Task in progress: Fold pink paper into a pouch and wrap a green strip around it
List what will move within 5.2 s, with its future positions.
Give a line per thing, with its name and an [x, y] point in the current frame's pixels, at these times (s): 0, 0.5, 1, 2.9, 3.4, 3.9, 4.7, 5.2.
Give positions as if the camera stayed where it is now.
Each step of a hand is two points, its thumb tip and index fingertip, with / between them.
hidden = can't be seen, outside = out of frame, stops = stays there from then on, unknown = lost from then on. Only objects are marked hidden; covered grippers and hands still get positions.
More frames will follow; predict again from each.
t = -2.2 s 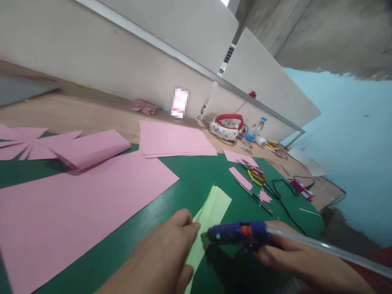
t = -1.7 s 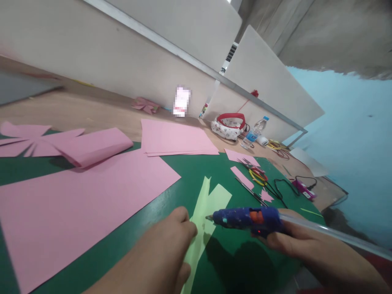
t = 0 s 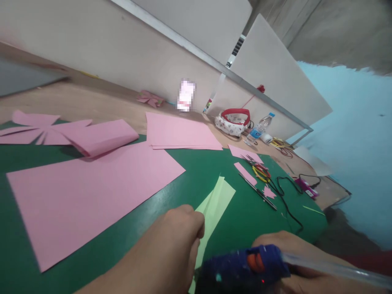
blue hot glue gun: [248, 268] [246, 245] hidden [294, 172] stops
narrow green paper strip: [205, 225] [205, 220] [206, 221] hidden [203, 195] [200, 191] [197, 195] [196, 195]
right hand: [264, 285]/outside [262, 261]/[256, 269] unknown

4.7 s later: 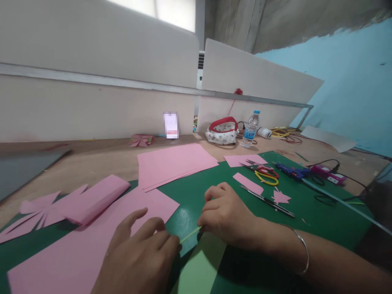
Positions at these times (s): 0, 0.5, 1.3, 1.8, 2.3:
narrow green paper strip: [190, 235] [191, 233] [189, 229] [182, 232] [182, 221]
left hand: [168, 245]/[170, 262] [158, 244]/[160, 260] [169, 240]/[161, 263] [178, 257]/[179, 214] [158, 234]/[146, 259]
right hand: [197, 221]/[202, 227] [221, 189]/[215, 197] [218, 209]/[218, 219] [215, 212]/[217, 222] [208, 210]/[209, 219]

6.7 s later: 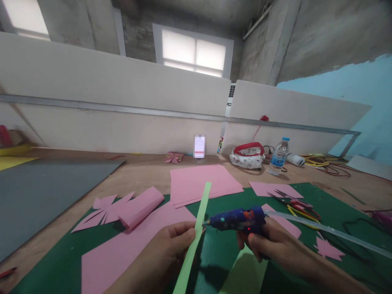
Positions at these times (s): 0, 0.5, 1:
blue hot glue gun: [240, 220] [241, 226] [258, 198]
left hand: [210, 230]/[215, 233] [205, 226]/[197, 247] [205, 231]/[204, 236]
right hand: [244, 237]/[240, 246] [243, 248]/[239, 251] [259, 211]/[250, 222]

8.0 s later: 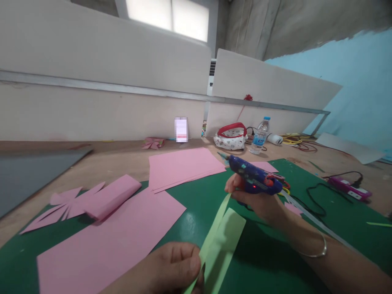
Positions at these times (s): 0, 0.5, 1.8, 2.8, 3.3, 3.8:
blue hot glue gun: [256, 176] [251, 172] [233, 213] [228, 219] stops
narrow green paper strip: [211, 237] [187, 211] hidden [167, 201] stops
left hand: [206, 255]/[196, 285] [193, 229]/[188, 251] unknown
right hand: [229, 194]/[235, 190] [231, 185]/[232, 185] [223, 239]/[227, 230] [220, 245]/[226, 238] [221, 251]/[226, 239] [221, 252]/[226, 240]

